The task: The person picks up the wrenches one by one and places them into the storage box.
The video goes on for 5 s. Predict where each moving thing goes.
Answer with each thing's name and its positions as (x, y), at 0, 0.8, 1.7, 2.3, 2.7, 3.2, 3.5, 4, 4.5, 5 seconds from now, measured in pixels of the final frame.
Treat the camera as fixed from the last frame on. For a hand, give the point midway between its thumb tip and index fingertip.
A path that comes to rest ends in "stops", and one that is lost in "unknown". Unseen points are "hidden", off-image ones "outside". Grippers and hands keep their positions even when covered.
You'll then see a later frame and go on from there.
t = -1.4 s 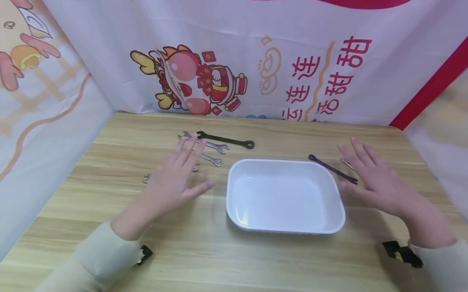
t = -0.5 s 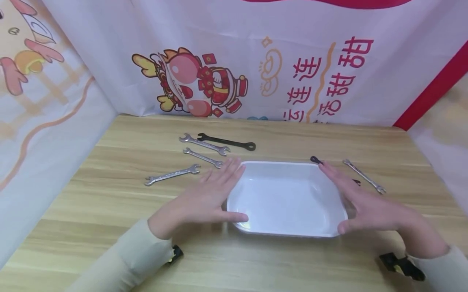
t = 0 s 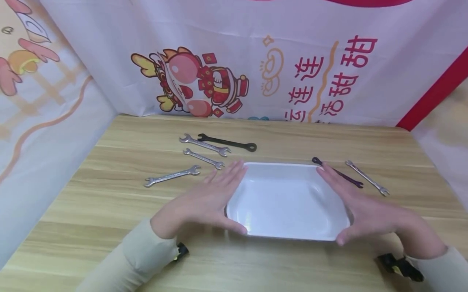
white plastic storage box: (287, 201) (270, 200) stops
left hand: (243, 195) (229, 196) (236, 199) unknown
right hand: (322, 203) (305, 202) (301, 203) (308, 200) (322, 171) (325, 168) (325, 171) (325, 171) (324, 175) (328, 177)

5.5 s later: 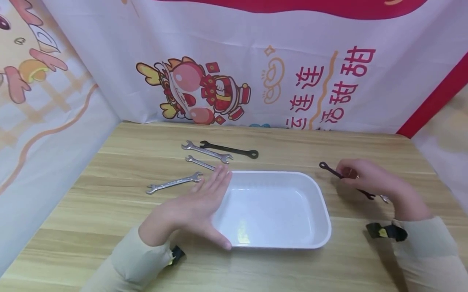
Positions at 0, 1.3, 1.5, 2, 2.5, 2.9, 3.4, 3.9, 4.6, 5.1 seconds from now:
dark purple wrench: (347, 180) (322, 187) (317, 192) (298, 209) (283, 224) (280, 230) (282, 232) stops
right hand: (333, 180) (312, 192) (306, 197) (288, 213) (272, 228) (267, 234) (270, 235) (273, 229) (295, 203) (325, 179)

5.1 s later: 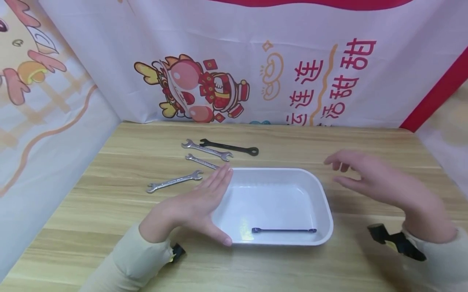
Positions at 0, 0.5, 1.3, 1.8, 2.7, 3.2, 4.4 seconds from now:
right hand: (325, 175) (350, 162) (360, 169) (358, 177) (360, 183) (355, 182) (356, 183)

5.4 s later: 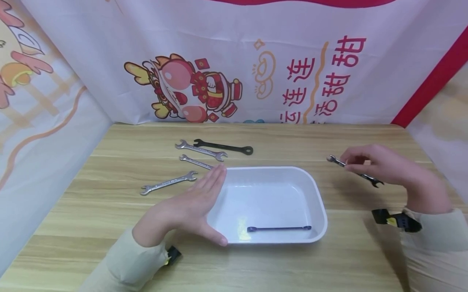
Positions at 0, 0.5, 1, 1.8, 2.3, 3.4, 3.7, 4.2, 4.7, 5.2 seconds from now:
slim silver open-end wrench: (355, 171) (343, 171) (321, 182) (288, 207) (279, 220) stops
right hand: (337, 169) (327, 170) (307, 184) (274, 210) (267, 225) (266, 219) (267, 212) (287, 194) (301, 199) (302, 203)

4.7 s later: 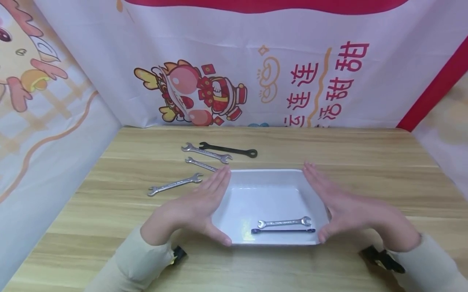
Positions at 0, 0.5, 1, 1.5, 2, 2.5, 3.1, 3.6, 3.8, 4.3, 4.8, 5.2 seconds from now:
left hand: (229, 205) (229, 205) (230, 200) (210, 179) (182, 177) (179, 184) (176, 185) (173, 188) stops

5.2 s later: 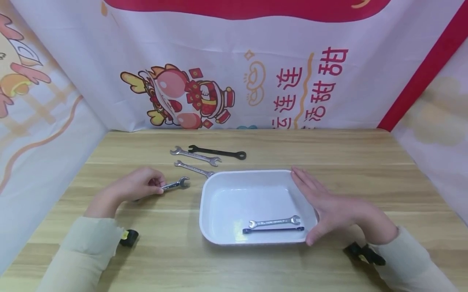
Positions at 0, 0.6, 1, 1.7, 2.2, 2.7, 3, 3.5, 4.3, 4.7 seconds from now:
larger silver open-end wrench: (161, 190) (158, 185) (158, 183) (172, 182) (190, 187) (213, 190) (225, 192) (242, 194) (248, 207) (249, 210)
left hand: (160, 191) (159, 186) (158, 186) (172, 185) (189, 190) (212, 194) (223, 195) (240, 197) (245, 208) (246, 211)

